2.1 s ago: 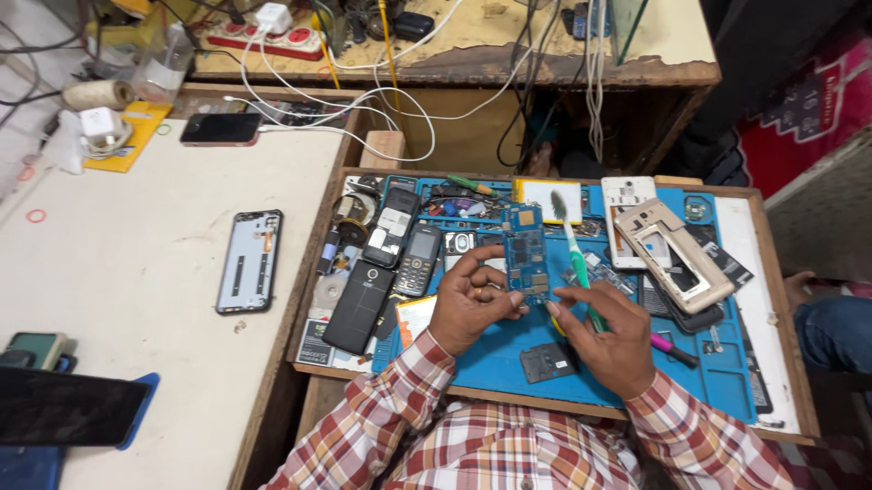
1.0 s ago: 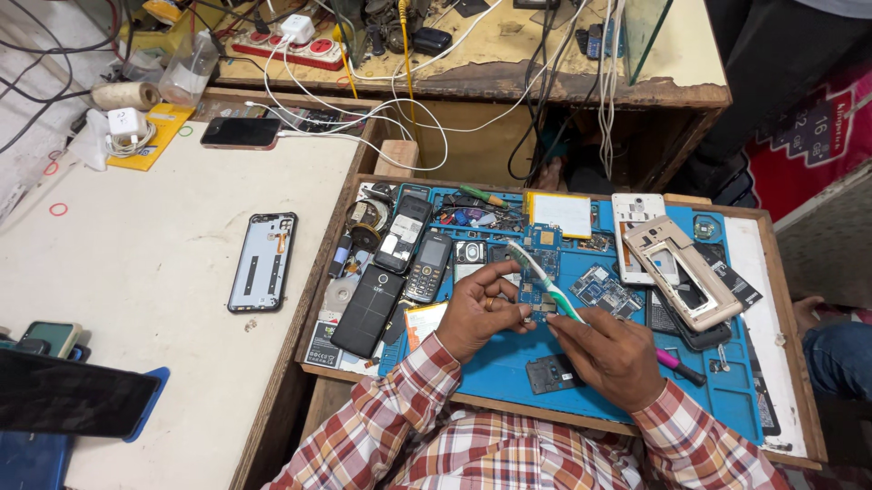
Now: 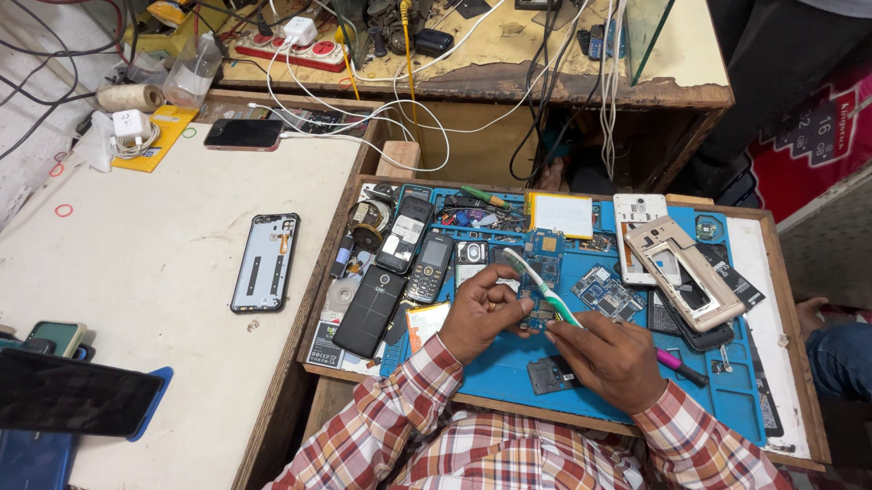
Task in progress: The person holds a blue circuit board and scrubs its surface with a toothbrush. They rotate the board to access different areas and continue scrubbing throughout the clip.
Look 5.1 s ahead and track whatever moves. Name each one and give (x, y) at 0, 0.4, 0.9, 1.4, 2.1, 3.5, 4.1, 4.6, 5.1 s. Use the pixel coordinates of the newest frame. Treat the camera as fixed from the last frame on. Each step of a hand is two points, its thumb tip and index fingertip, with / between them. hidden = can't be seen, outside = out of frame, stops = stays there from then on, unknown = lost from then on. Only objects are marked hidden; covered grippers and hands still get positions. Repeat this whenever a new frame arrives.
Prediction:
blue circuit board: (541, 278) (537, 276) (534, 275) (534, 280) (533, 276) (523, 284) stops
green and white toothbrush: (549, 294) (574, 281) (554, 290) (542, 305) (566, 284) stops
left hand: (525, 305)/(524, 278) (522, 299)/(520, 282) (524, 301)/(515, 296) (524, 303)/(522, 291) (524, 303)/(515, 297) (528, 313)/(528, 291) stops
right hand: (555, 342)/(553, 323) (565, 333)/(570, 314) (558, 338)/(555, 318) (558, 345)/(548, 327) (562, 330)/(559, 315) (566, 328)/(565, 317) stops

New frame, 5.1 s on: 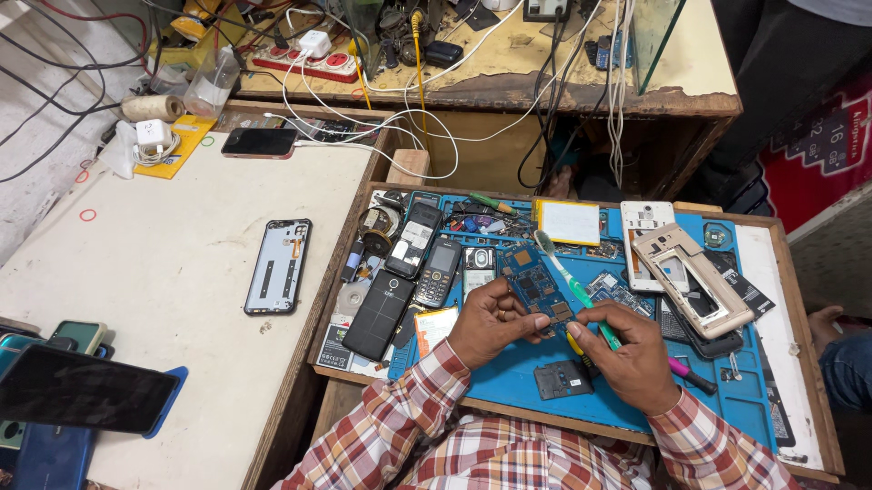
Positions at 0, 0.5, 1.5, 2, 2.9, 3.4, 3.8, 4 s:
blue circuit board: (534, 284) (527, 297) (540, 315) stops
green and white toothbrush: (574, 283) (564, 290) (563, 314) (566, 316) (567, 313) (567, 313) (563, 293) (577, 287)
left hand: (541, 319)/(539, 295) (503, 278)/(524, 274) (521, 291)/(525, 296) (524, 296)/(526, 298) (522, 295)/(525, 295) (524, 295)/(525, 296) (520, 291)/(520, 295) (517, 290)/(517, 293)
right hand: (574, 333)/(574, 325) (568, 338)/(567, 332) (562, 341)/(559, 344) (562, 343)/(561, 346) (562, 342)/(561, 342) (562, 342)/(561, 342) (568, 333)/(566, 334) (578, 330)/(578, 327)

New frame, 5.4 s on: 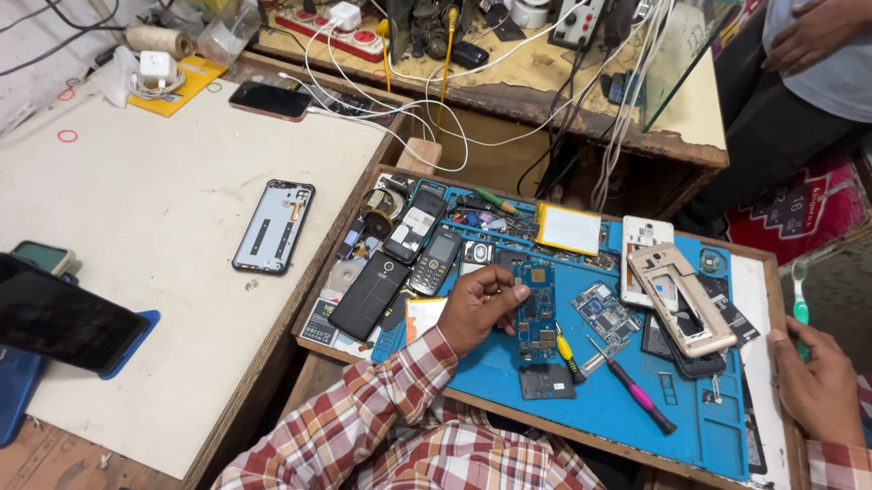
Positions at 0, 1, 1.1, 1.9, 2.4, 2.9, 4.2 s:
green and white toothbrush: (800, 310) (780, 316) (782, 315) (567, 233) (562, 240) (560, 242) (545, 258)
left hand: (520, 293)/(518, 294) (519, 275)/(518, 279) (518, 273)/(517, 277) (526, 283)/(529, 284) (533, 291)/(535, 287) (534, 295)/(537, 288) (525, 289)/(529, 286)
right hand: (775, 334)/(786, 322) (755, 330)/(768, 326) (756, 326)/(769, 325) (573, 261)/(552, 252) (566, 271)/(553, 265) (568, 273)/(555, 270) (554, 286)/(546, 291)

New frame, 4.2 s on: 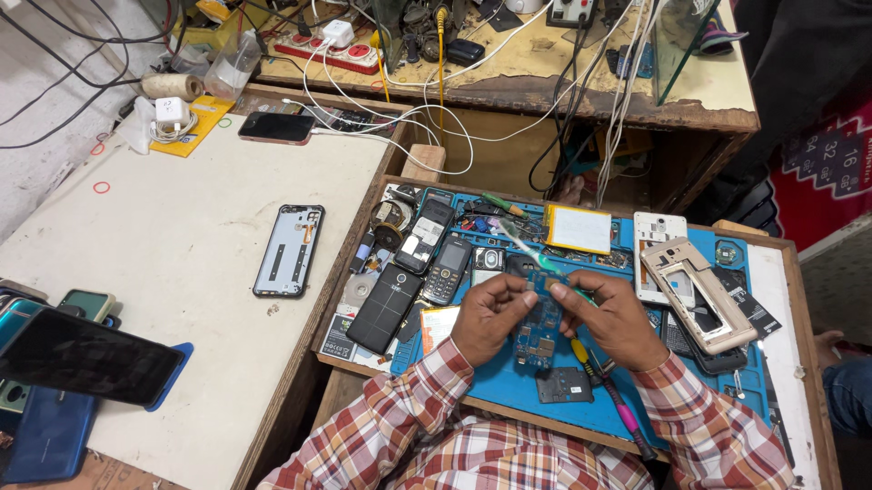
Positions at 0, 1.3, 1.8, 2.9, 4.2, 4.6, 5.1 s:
blue circuit board: (540, 321) (536, 285) (529, 301) (529, 301) (534, 298) (545, 286) (568, 317)
green and white toothbrush: (546, 265) (560, 288) (550, 289) (551, 289) (556, 280) (568, 259) (555, 261)
left hand: (529, 298)/(534, 294) (512, 278)/(522, 271) (511, 276)/(514, 283) (513, 276)/(513, 283) (515, 280)/(524, 273) (532, 302)/(543, 287) (547, 330)/(556, 313)
right hand: (558, 294)/(551, 298) (556, 294)/(550, 305) (546, 307)/(546, 321) (544, 308)/(545, 321) (553, 302)/(548, 308) (568, 286)/(559, 287) (561, 300)/(559, 296)

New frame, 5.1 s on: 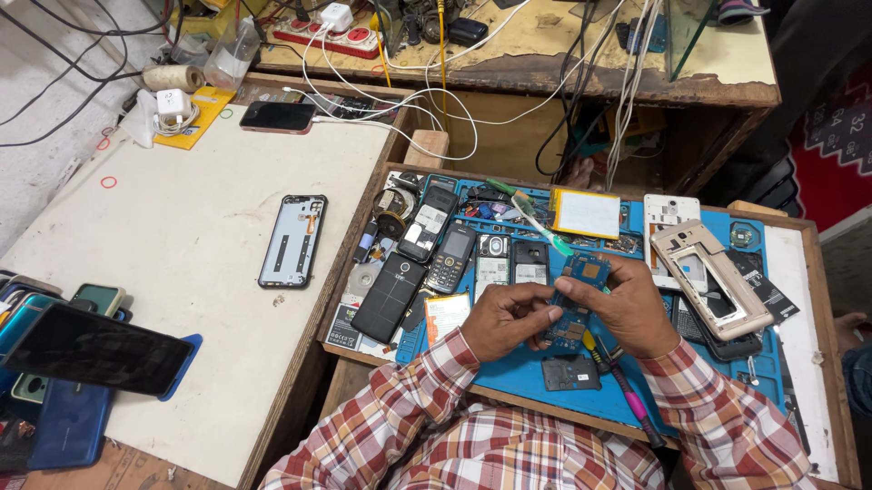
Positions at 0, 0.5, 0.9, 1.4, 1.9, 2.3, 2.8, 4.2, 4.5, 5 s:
blue circuit board: (574, 302) (575, 304) (577, 306) (574, 299) (574, 300) (576, 302) (576, 304) (541, 266) (531, 283) (529, 285)
green and white toothbrush: (560, 245) (562, 244) (563, 244) (561, 243) (561, 243) (563, 243) (562, 244) (574, 278) (567, 290) (566, 293)
left hand: (553, 315)/(562, 298) (553, 316)/(561, 300) (554, 317)/(564, 302) (551, 312)/(561, 298) (551, 314)/(560, 297) (553, 316)/(563, 299) (554, 316)/(564, 301) (522, 270)/(531, 257) (513, 263)/(520, 263) (513, 263)/(520, 267)
right hand: (566, 285)/(565, 281) (565, 284)/(565, 282) (563, 284)/(570, 290) (566, 285)/(563, 280) (566, 285)/(563, 281) (566, 285)/(564, 280) (565, 287)/(566, 285) (557, 283)/(555, 292) (546, 300)/(553, 308) (544, 303)/(551, 315)

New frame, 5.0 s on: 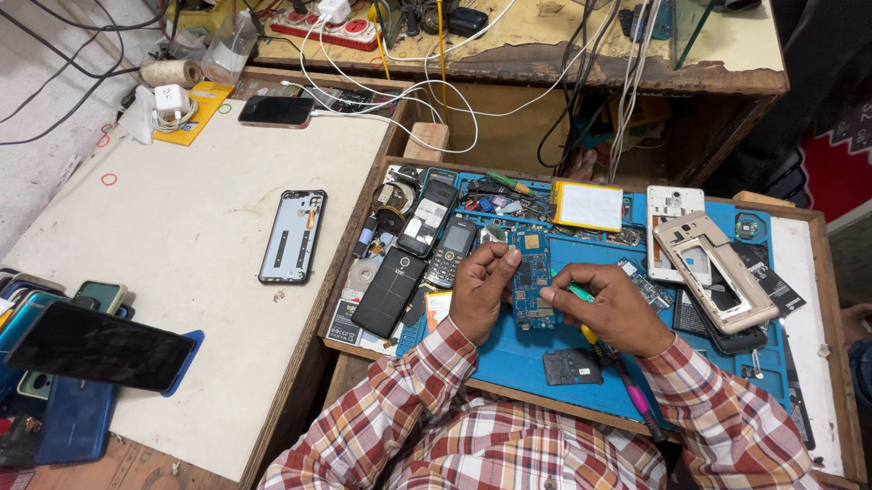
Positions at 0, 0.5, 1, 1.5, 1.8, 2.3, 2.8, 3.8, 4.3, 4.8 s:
blue circuit board: (530, 278) (533, 278) (554, 254) (544, 248) (541, 251) (543, 261) (536, 278) (566, 291) stops
green and white toothbrush: (568, 286) (568, 283) (578, 247) (568, 250) (567, 253) (577, 276) (568, 287) (561, 238) stops
left hand: (514, 256)/(521, 260) (515, 256)/(526, 256) (534, 277)/(541, 243) (527, 270)/(531, 239) (526, 272)/(529, 245) (529, 275)/(529, 252) (518, 261)/(524, 261) (539, 283)/(542, 282) (539, 288)/(538, 291) (541, 287)/(544, 282)
right hand: (545, 296)/(552, 308) (549, 290)/(555, 303) (574, 265)/(567, 274) (574, 270)/(561, 272) (568, 274)/(558, 276) (558, 281)/(560, 294) (552, 292)/(560, 308) (561, 278)/(556, 271) (559, 287)/(559, 281) (560, 286)/(558, 280)

